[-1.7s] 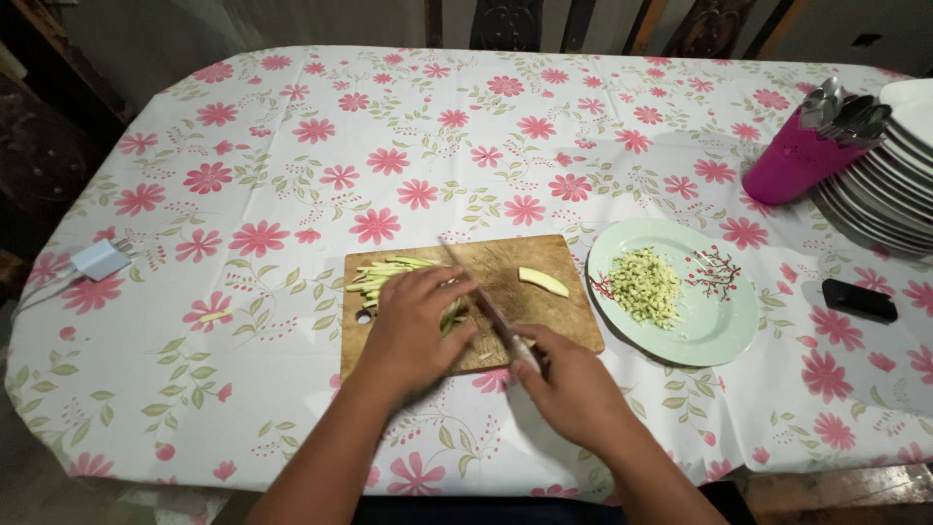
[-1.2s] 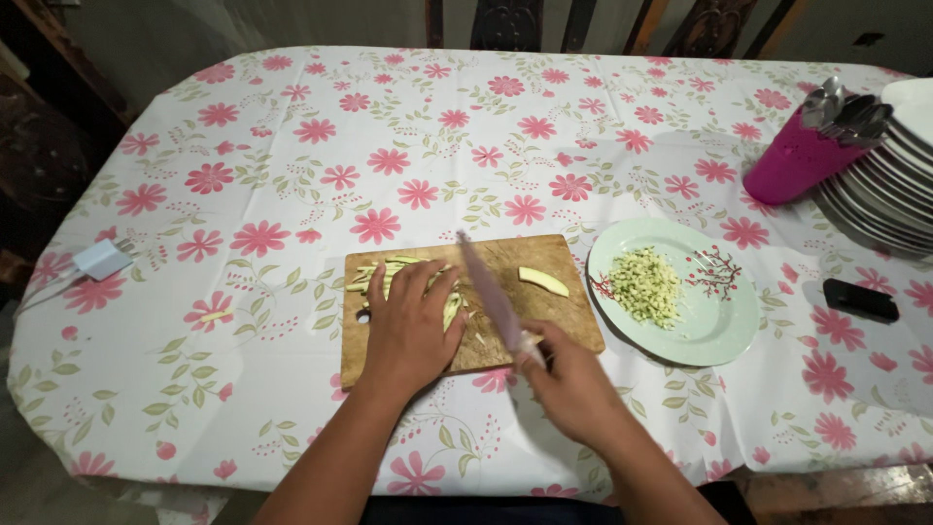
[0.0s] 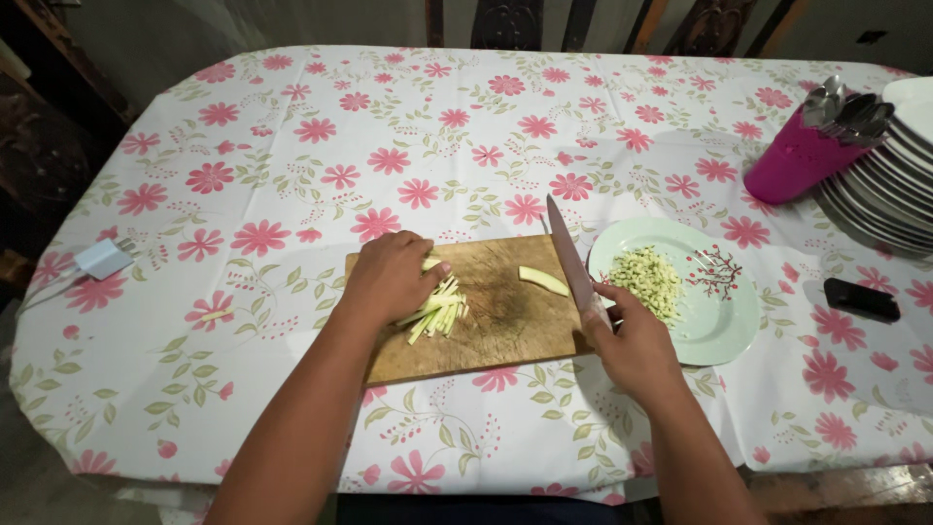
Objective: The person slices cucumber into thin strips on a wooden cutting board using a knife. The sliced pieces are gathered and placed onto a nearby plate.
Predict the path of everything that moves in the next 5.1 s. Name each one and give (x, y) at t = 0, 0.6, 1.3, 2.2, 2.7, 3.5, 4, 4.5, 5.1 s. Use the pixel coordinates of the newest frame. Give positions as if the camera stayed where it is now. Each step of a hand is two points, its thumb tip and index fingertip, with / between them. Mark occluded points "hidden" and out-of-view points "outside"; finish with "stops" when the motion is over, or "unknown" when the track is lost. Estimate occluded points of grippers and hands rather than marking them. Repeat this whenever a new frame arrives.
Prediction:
kitchen knife with pink blade: (579, 281) (548, 291) (553, 291) (551, 284) (549, 285) (526, 300) (526, 301) (522, 300) (518, 296)
curved cucumber slice: (544, 279) (544, 279) (544, 279) (544, 279) (544, 279) (509, 300) (505, 301) stops
left hand: (446, 267)/(428, 248) (484, 279)/(490, 252) (437, 234)/(446, 228) (402, 271)/(398, 263) (400, 301)/(399, 292) (514, 330)/(511, 323) stops
right hand: (587, 317)/(597, 290) (567, 331)/(568, 302) (569, 330)/(572, 302) (566, 322)/(571, 295) (561, 323)/(569, 296) (545, 345)/(547, 312) (546, 355)/(550, 314) (547, 358)/(549, 326) (538, 353)/(540, 320)

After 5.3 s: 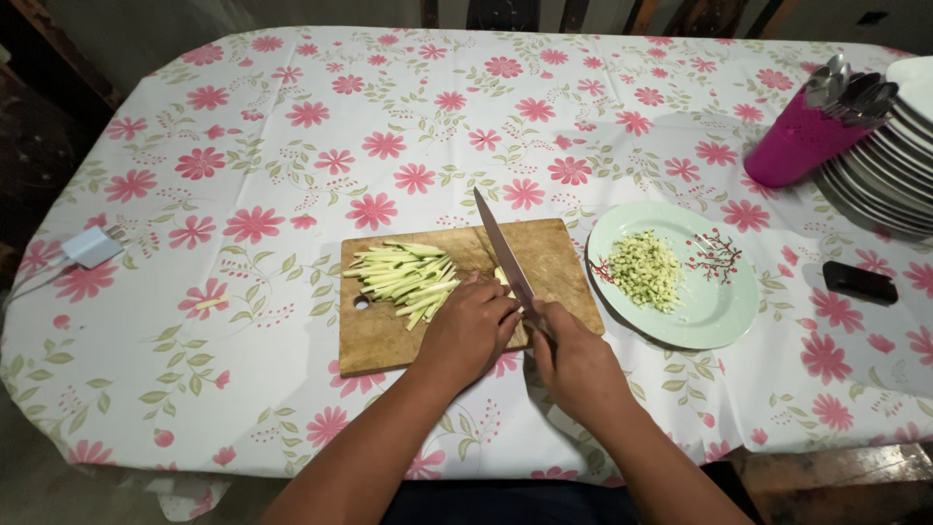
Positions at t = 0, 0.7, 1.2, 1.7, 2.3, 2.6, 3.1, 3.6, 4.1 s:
kitchen knife with pink blade: (516, 277) (505, 262) (515, 253) (531, 286) (525, 297) (526, 301) (527, 291) (519, 284) (555, 269)
right hand: (536, 334)/(539, 304) (524, 297)/(525, 277) (528, 277)/(527, 255) (555, 327)/(557, 301) (543, 343)/(546, 315) (547, 347)/(551, 318) (548, 328)/(550, 305) (538, 316)/(539, 293) (576, 313)/(576, 287)

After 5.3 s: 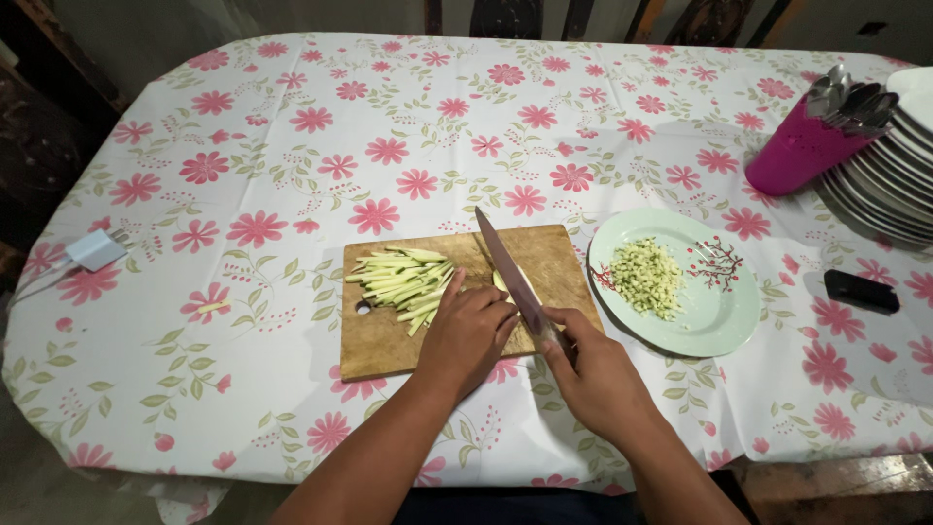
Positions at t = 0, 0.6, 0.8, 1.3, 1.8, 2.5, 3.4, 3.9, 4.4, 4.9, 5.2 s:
kitchen knife with pink blade: (525, 296) (526, 305) (525, 299) (513, 283) (508, 278) (498, 256) (524, 304) (513, 288) (538, 290) (547, 286) (524, 301)
right hand: (544, 344)/(548, 312) (549, 358)/(552, 326) (548, 352)/(551, 323) (528, 340)/(534, 313) (525, 327)/(527, 304) (515, 279)/(517, 257) (548, 346)/(551, 317) (531, 333)/(536, 312) (561, 325)/(563, 307) (568, 326)/(570, 298) (548, 344)/(550, 314)

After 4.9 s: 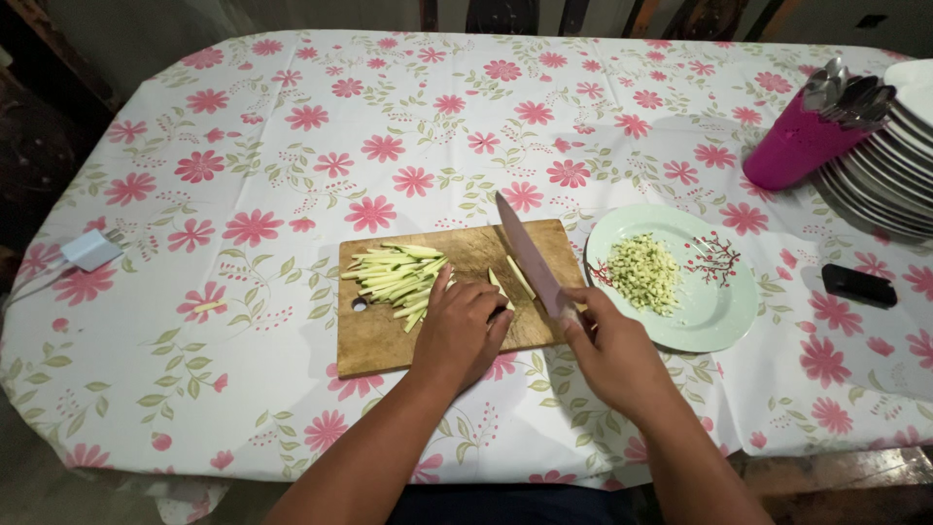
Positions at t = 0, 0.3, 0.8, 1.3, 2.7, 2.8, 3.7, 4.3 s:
kitchen knife with pink blade: (544, 281) (521, 297) (520, 299) (515, 294) (496, 265) (494, 263) (513, 293) (509, 278)
right hand: (565, 321)/(567, 293) (545, 339)/(547, 310) (543, 345)/(546, 318) (539, 347)/(541, 319) (512, 299)/(517, 293) (511, 290)/(514, 284) (536, 334)/(539, 308) (528, 306)/(532, 288)

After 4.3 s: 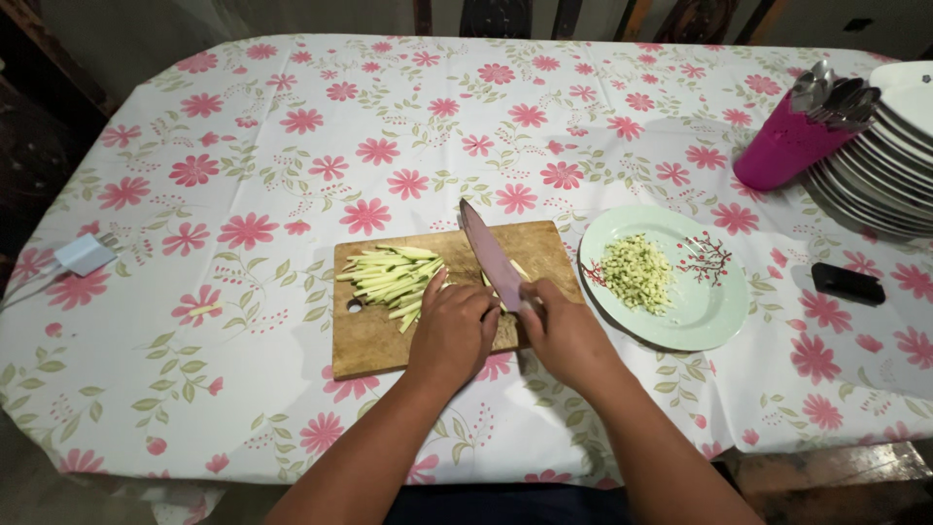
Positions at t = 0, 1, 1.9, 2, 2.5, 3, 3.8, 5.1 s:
kitchen knife with pink blade: (504, 279) (511, 297) (505, 290) (502, 286) (493, 268) (487, 263) (513, 306) (522, 274)
right hand: (523, 306)/(527, 289) (535, 338)/(540, 315) (524, 340)/(527, 312) (524, 341)/(527, 313) (512, 316)/(517, 291) (505, 304)/(506, 284) (538, 358)/(543, 336) (541, 314)/(549, 290)

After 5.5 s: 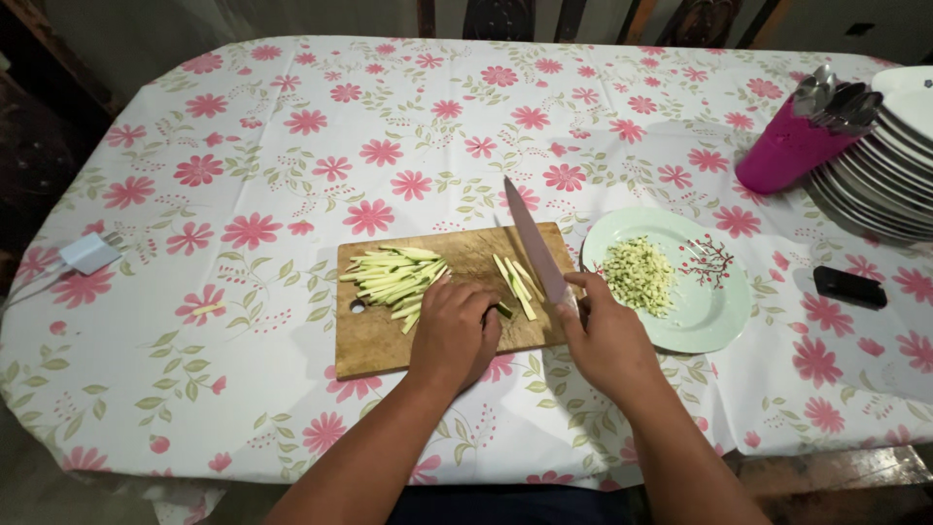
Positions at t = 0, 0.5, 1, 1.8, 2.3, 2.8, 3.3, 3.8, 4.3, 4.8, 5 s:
kitchen knife with pink blade: (548, 271) (533, 285) (525, 290) (506, 301) (506, 302) (507, 308) (502, 300) (481, 269) (524, 250) (552, 275) (552, 275)
left hand: (494, 314)/(497, 300) (492, 317)/(504, 288) (492, 323)/(495, 309) (494, 315)/(489, 310) (495, 316)/(488, 311) (493, 315)/(489, 313) (493, 315)/(490, 312) (491, 317)/(488, 311) (490, 318)/(483, 318) (433, 281)/(419, 254) (443, 311)/(404, 230)
right hand: (562, 310)/(574, 281) (552, 322)/(559, 292) (545, 327)/(550, 297) (534, 348)/(535, 309) (531, 352)/(531, 316) (536, 364)/(537, 333) (529, 360)/(527, 325) (502, 306)/(501, 292) (534, 278)/(545, 255) (587, 348)/(577, 315) (535, 430)/(519, 396)

